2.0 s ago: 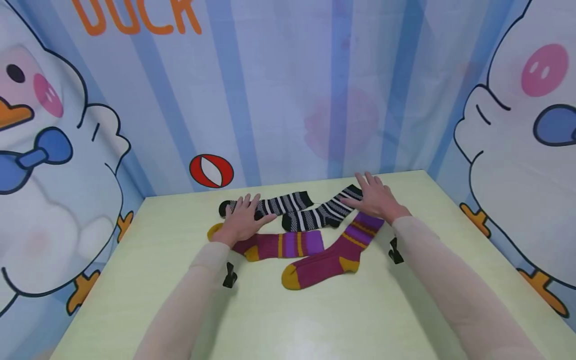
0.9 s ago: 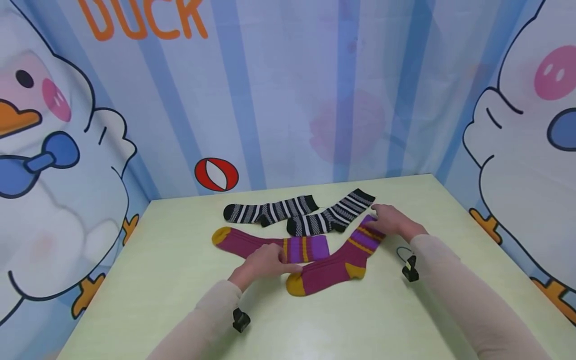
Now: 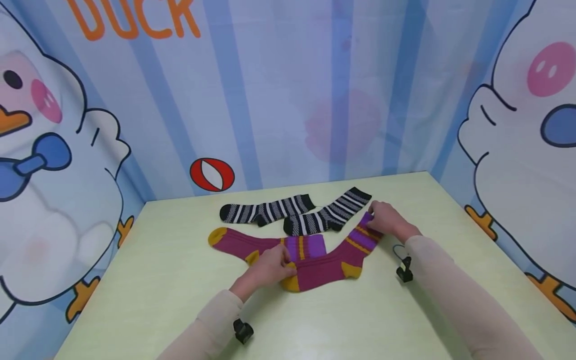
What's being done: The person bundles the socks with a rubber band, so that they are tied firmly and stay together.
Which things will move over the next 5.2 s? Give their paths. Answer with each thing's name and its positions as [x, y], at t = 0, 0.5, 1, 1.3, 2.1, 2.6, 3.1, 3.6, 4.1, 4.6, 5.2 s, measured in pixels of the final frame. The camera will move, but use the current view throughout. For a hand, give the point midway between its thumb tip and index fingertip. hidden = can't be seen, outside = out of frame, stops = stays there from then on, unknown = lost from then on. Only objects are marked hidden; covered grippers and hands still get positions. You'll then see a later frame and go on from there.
magenta sock with purple cuff and yellow toe: [337, 262] [333, 255] [320, 259] [310, 266] [298, 280] [299, 280] [300, 286] stops
left hand: [292, 260] [280, 246] [268, 247] [258, 250] [242, 266] [239, 263] [233, 255] [223, 233] stops
right hand: [361, 215] [366, 222] [363, 235] [357, 247] [351, 263] [350, 263] [342, 257] [321, 243] [316, 242] [315, 246] [313, 241]

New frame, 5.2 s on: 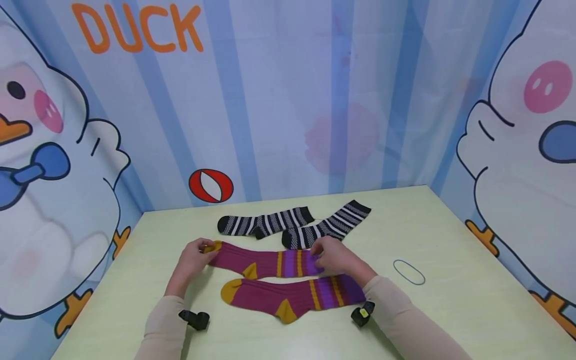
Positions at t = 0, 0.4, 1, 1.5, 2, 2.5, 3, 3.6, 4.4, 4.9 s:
magenta sock with purple cuff and yellow toe: [265, 263] [266, 262] [267, 262] [273, 259] [288, 267] [295, 287] [295, 292] stops
left hand: [221, 243] [218, 246] [220, 243] [224, 237] [235, 247] [237, 269] [235, 274] [233, 279] [235, 276] [236, 273]
right hand: [311, 253] [312, 253] [312, 250] [319, 240] [342, 241] [354, 257] [355, 265] [351, 269] [349, 268] [349, 263]

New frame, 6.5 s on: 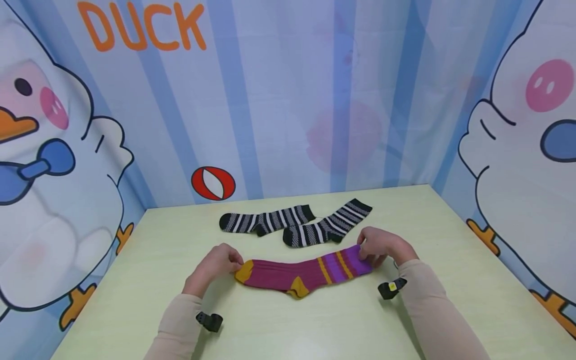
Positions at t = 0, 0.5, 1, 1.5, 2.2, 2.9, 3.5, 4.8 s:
left hand: [245, 260] [243, 262] [242, 260] [245, 259] [243, 262] [243, 261] [242, 262] [281, 234]
right hand: [353, 247] [353, 249] [352, 248] [351, 249] [350, 249] [350, 249] [350, 249] [360, 216]

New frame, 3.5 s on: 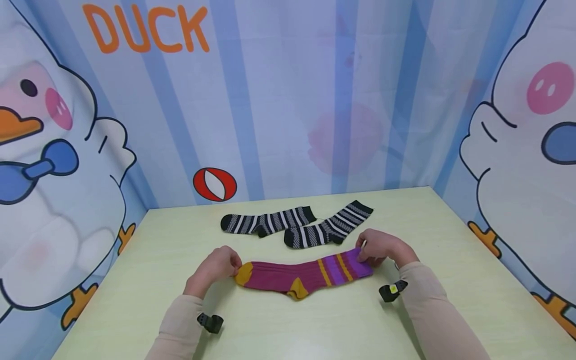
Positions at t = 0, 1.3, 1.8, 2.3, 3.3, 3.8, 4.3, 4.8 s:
magenta sock with purple cuff and yellow toe: [303, 277] [289, 268] stops
black and white striped sock: [329, 229] [329, 229] [328, 229] [329, 231] [328, 231] [327, 232] [323, 234] [311, 234]
left hand: [243, 263] [282, 235] [289, 233] [290, 230] [289, 229] [288, 226] [282, 225] [269, 221]
right hand: [351, 250] [361, 218] [362, 207] [360, 208] [356, 204] [359, 206] [356, 208] [351, 210]

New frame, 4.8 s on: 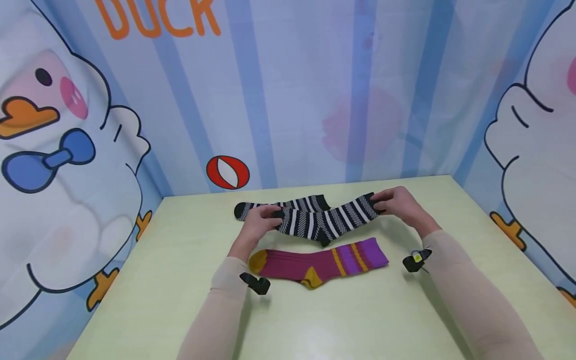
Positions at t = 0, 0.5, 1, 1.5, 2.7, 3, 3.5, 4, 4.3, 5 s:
black and white striped sock: [324, 224] [322, 243] [320, 258] stops
left hand: [282, 211] [277, 225] [274, 238] [271, 240] [270, 250] [269, 250] [269, 247] [270, 250] [268, 252] [266, 255]
right hand: [365, 200] [367, 218] [367, 233] [368, 243] [368, 246] stops

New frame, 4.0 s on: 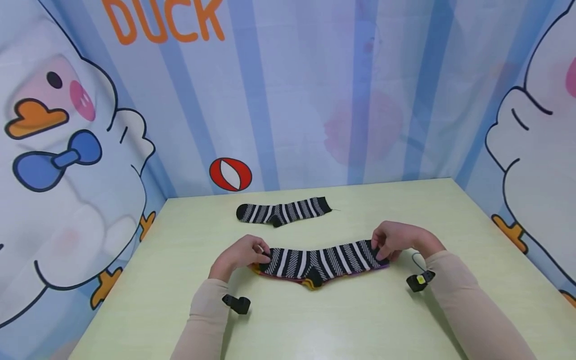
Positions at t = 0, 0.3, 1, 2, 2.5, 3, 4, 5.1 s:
left hand: [271, 251] [269, 253] [268, 256] [269, 251] [269, 248] [266, 251] [266, 252] [260, 236]
right hand: [369, 249] [368, 249] [369, 249] [368, 245] [368, 245] [366, 249] [364, 248] [358, 225]

